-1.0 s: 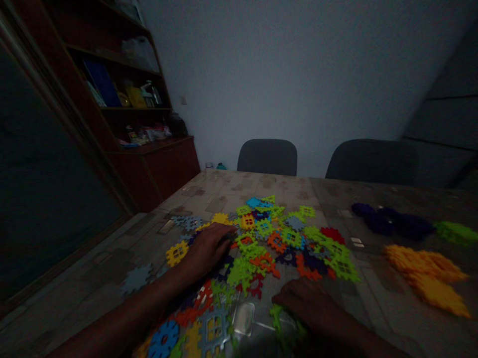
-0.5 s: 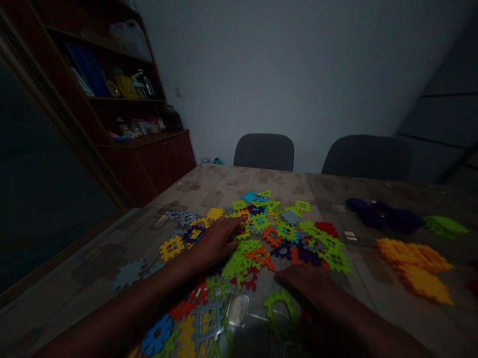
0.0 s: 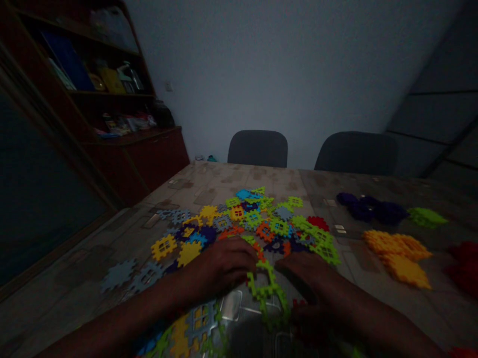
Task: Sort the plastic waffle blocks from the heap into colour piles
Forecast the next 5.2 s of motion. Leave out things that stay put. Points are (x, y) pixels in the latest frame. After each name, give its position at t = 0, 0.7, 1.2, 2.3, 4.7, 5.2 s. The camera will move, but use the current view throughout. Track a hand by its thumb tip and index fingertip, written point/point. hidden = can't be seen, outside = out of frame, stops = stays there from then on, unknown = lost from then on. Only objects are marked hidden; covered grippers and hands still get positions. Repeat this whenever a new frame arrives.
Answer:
green round-hole waffle frame: (275, 310) (274, 310) (275, 310) (277, 303) hidden (454, 224)
green open waffle frame: (262, 280) (271, 302) (273, 304) (276, 299) hidden hidden
left hand: (253, 271)/(259, 277) (251, 301)/(256, 308) (252, 307)/(260, 314) (269, 293)/(261, 273) unknown
right hand: (300, 313)/(274, 270) (284, 324)/(265, 293) (286, 320)/(263, 287) (287, 312)/(265, 287) unknown

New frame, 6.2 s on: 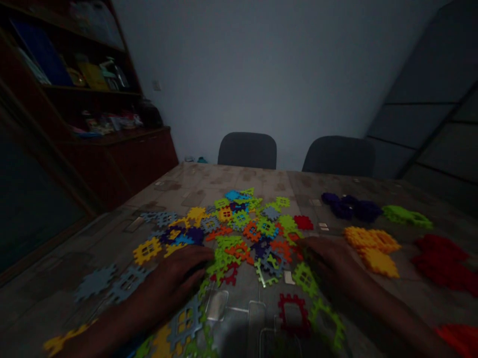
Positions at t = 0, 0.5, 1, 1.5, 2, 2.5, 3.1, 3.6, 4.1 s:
left hand: (205, 268)/(215, 260) (182, 250)/(191, 241) unknown
right hand: (307, 253)/(293, 249) (285, 282)/(272, 254) (278, 276)/(266, 276) (280, 275)/(268, 279) (279, 271)/(267, 273) outside/(289, 336) outside outside outside

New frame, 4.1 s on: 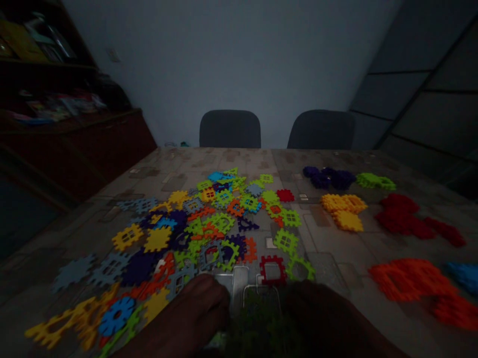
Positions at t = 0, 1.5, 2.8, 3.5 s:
green window waffle square: (286, 241) (296, 264) (297, 293) (309, 295)
red square waffle frame: (273, 270) hidden (252, 265) (252, 265)
right hand: (298, 325)/(280, 308) (302, 279)/(294, 256) (312, 314)/(294, 286) (330, 319)/(303, 285)

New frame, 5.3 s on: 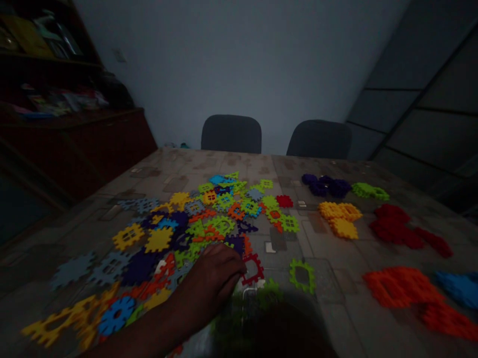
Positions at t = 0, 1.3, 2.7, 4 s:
left hand: (240, 271)/(247, 277) (244, 276)/(248, 280) (276, 224)/(271, 216) (279, 357)/(309, 329)
right hand: (261, 336)/(246, 325) (288, 313)/(268, 293) (268, 324)/(277, 314) (337, 256)/(324, 257)

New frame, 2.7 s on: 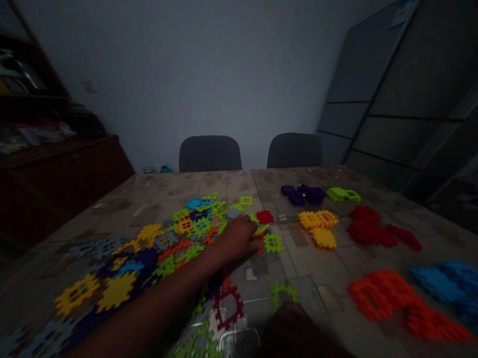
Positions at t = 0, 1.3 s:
left hand: (258, 244)/(252, 237) outside
right hand: outside (312, 276)/(302, 279)

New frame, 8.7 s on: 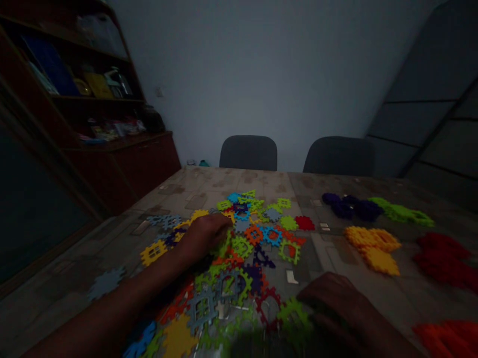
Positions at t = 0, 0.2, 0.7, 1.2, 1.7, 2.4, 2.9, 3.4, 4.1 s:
green window waffle square: (294, 318) (293, 317) (293, 317) (293, 317) (293, 317) (294, 313) (299, 325) (297, 322) (302, 349)
green waffle square: (225, 242) (245, 249) (253, 353) outside (272, 345) (296, 319) (301, 330) (299, 327) (302, 352)
left hand: (225, 228)/(230, 232) (236, 249)/(245, 253) outside outside/(258, 330) (240, 321)/(256, 292) (225, 327)/(244, 321) (228, 333)/(246, 322) (230, 333)/(247, 325) (204, 279)/(217, 269)
right hand: (316, 312)/(302, 303) (323, 309)/(308, 307) (309, 319)/(295, 316) (301, 354)/outside (299, 343)/(298, 353) (319, 338)/(300, 309) (310, 342)/(287, 300) (302, 339)/(284, 291) (319, 324)/(304, 306)

